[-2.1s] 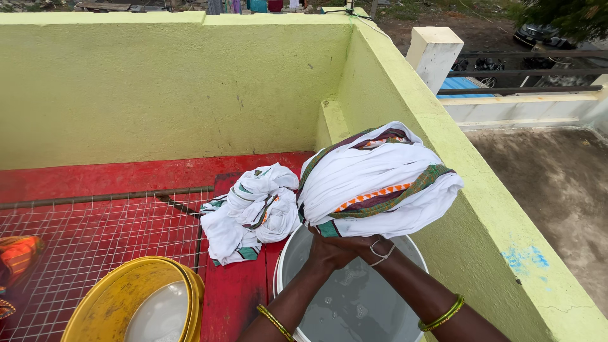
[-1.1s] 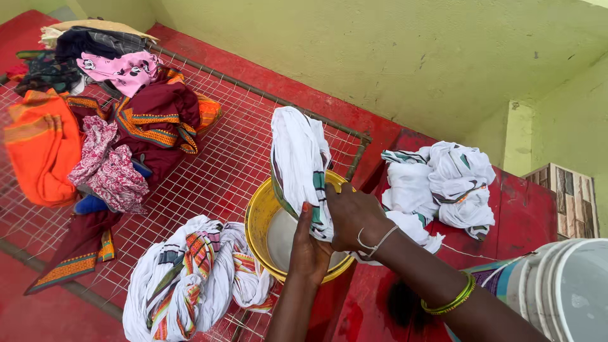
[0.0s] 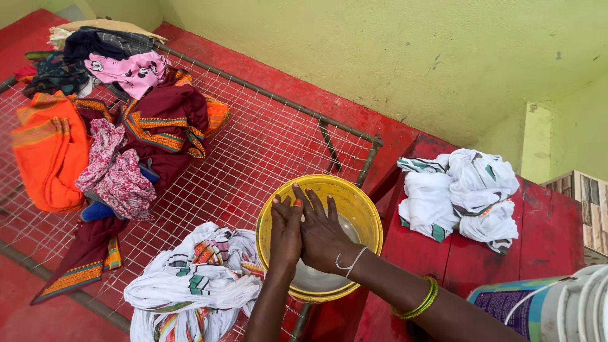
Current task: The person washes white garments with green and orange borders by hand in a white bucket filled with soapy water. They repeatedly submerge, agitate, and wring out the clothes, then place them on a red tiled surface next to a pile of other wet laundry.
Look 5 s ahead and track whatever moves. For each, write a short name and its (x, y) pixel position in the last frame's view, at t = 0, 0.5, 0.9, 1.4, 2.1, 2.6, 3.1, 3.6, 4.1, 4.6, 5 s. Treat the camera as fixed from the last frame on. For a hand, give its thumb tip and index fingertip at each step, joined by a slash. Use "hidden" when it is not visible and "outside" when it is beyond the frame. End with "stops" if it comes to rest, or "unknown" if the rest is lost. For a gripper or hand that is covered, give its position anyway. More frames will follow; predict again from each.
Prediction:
white cloth with green and orange border: (460, 196) (460, 196) (267, 193) (312, 166) (370, 239) (329, 213) (323, 205) (389, 189) (336, 234) (314, 220) (308, 218)
left hand: (296, 204)/(279, 195) (343, 191)/(307, 166) (280, 185)/(267, 178) (293, 206)/(273, 175) (370, 329)/(370, 307) (369, 295)/(364, 290) (304, 197)/(312, 225) (392, 195)/(392, 140) (356, 305)/(354, 294) (353, 268)/(360, 260) (298, 249)/(279, 213)
right hand: (296, 245)/(275, 200) (374, 200)/(362, 167) (301, 221)/(306, 153) (359, 124)/(382, 99) (439, 322)/(418, 254) (356, 296)/(355, 286) (367, 187)/(381, 179) (445, 246)/(436, 195) (381, 341)/(362, 314) (366, 293)/(361, 277) (317, 219)/(322, 199)

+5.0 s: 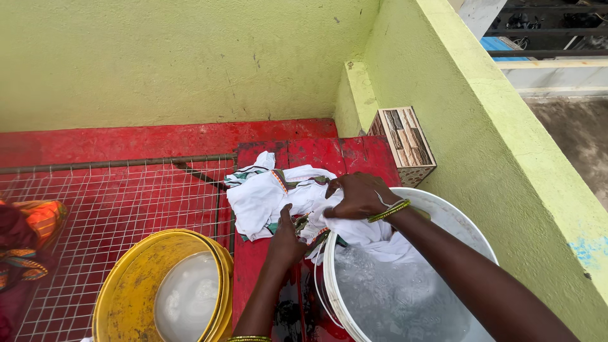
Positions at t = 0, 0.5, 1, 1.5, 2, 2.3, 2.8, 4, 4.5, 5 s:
white cloth with green and orange border: (318, 211) (419, 211) (338, 236) (316, 225) (308, 233) (340, 206) (433, 269) (358, 208) (352, 196) (450, 223)
left hand: (307, 240)/(288, 203) (345, 179)/(336, 150) (383, 303)/(385, 261) (395, 284)/(395, 264) (286, 235)/(271, 209) (302, 228)/(285, 195) (427, 215)/(421, 195) (349, 178)/(332, 162) (322, 176)/(312, 156) (370, 182)/(362, 139)
right hand: (328, 212)/(333, 190) (554, 233)/(572, 204) (435, 336)/(417, 315) (391, 294)/(387, 289) (312, 240)/(303, 211) (360, 182)/(344, 172) (511, 296)/(483, 272) (393, 184)/(406, 188) (366, 176)/(364, 163) (554, 253)/(575, 228)

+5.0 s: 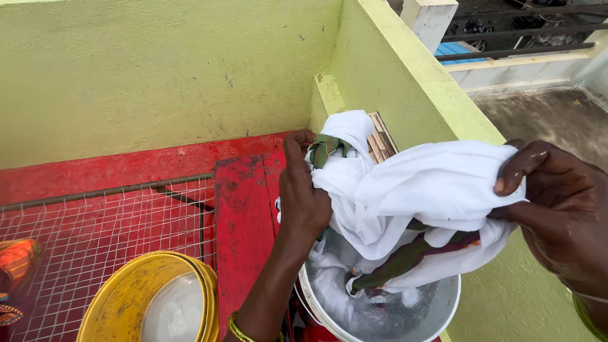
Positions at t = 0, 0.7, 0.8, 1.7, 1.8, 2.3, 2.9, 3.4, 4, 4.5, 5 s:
white cloth with green and orange border: (394, 209) (346, 231) (340, 231) (337, 237) (335, 220) (388, 258) (343, 232) (356, 249) (373, 257) (382, 275) (363, 258)
left hand: (327, 180)/(315, 142) (349, 283)/(354, 274) (350, 280)/(354, 273) (299, 222)/(300, 213) (300, 205)/(301, 188) (345, 326)/(379, 285) (350, 314)/(354, 297) (332, 231)/(333, 224) (309, 221)/(312, 210) (386, 219)/(375, 205) (326, 172)/(329, 172)
right hand: (477, 224)/(487, 201) (398, 300)/(399, 297) (392, 291)/(392, 288) (324, 190)/(332, 193) (344, 178)/(344, 182) (445, 270)/(437, 232) (381, 278)/(373, 273) (371, 241)/(373, 229) (423, 202)/(411, 195) (384, 212)/(382, 197) (389, 236)/(388, 229)

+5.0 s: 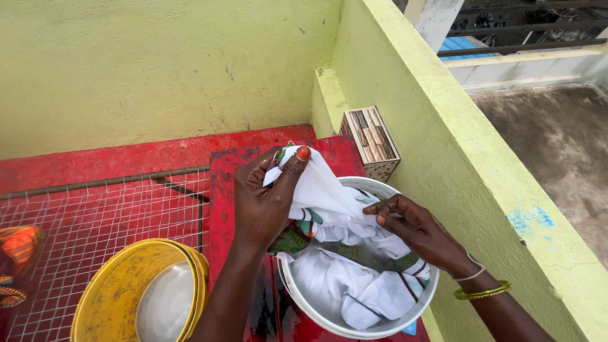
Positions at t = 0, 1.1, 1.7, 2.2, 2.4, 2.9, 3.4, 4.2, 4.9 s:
white cloth with green and orange border: (347, 242) (359, 238) (344, 196) (332, 183) (314, 194) (370, 241) (404, 249) (399, 248) (438, 213)
left hand: (307, 157)/(312, 158) (343, 171)/(340, 155) (243, 124)/(263, 140) (112, 132)/(147, 116) (80, 134)/(122, 104) (307, 168)/(360, 146) (417, 217)/(417, 194) (402, 192)/(393, 177) (370, 145)/(373, 125)
right hand: (376, 223)/(376, 216) (356, 186)/(360, 164) (414, 166)/(412, 157) (490, 98)/(484, 87) (454, 103)/(445, 91) (398, 199)/(363, 145) (520, 152)/(486, 156) (435, 214)/(438, 176) (601, 152)/(567, 170)

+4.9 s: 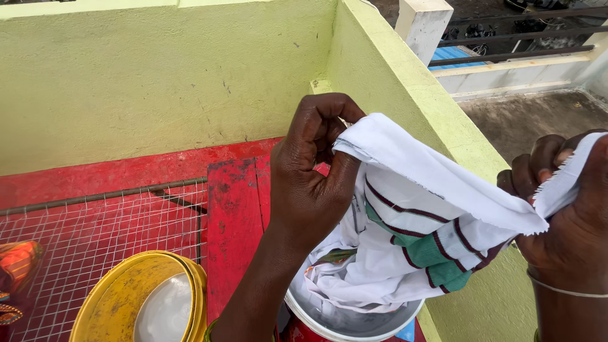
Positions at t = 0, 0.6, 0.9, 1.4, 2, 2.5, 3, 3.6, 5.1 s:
white cloth with green and orange border: (418, 219) (358, 261) (355, 256) (347, 253) (382, 232) (375, 245) (424, 241) (389, 249) (351, 248)
left hand: (351, 155)/(352, 137) (330, 279)/(333, 260) (322, 277)/(321, 271) (328, 216)/(326, 210) (361, 186)/(340, 194) (372, 217)/(358, 201) (367, 237)/(369, 218) (323, 208)/(324, 193) (321, 282)/(328, 261)
right hand: (567, 157)/(539, 175) (392, 311)/(367, 295) (376, 300)/(359, 295) (382, 238)/(367, 229) (419, 189)/(434, 193) (392, 228)/(391, 182) (500, 157)/(489, 162) (455, 208)/(460, 195) (379, 301)/(369, 298)

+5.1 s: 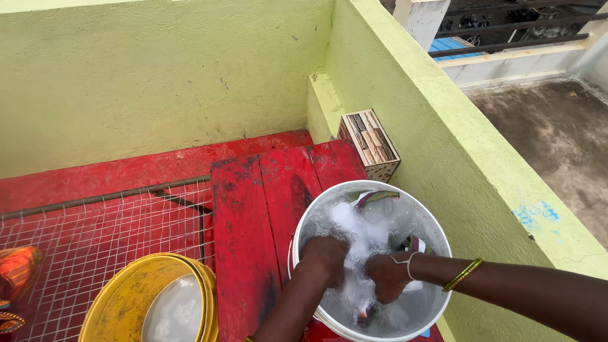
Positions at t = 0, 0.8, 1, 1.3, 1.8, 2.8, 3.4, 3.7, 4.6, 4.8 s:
white cloth with green and orange border: (361, 242) (392, 239) (413, 218) (375, 257) (351, 275) (375, 250) (349, 235) (404, 224) (364, 246) (392, 207)
left hand: (333, 279)/(339, 256) (337, 251)/(338, 225) (335, 267)/(330, 252) (343, 277)/(339, 228) (348, 233)/(342, 213) (332, 290)/(327, 276) (333, 260)/(332, 249) (359, 251)/(339, 211) (406, 217)/(416, 218) (414, 147)/(427, 157)
right hand: (391, 295)/(380, 292) (442, 231)/(426, 220) (466, 164)/(449, 149) (397, 258)/(364, 233) (372, 255)/(362, 248) (409, 301)/(382, 297) (372, 271)/(359, 261) (464, 184)/(459, 176) (400, 196)/(382, 174) (439, 259)/(416, 195)

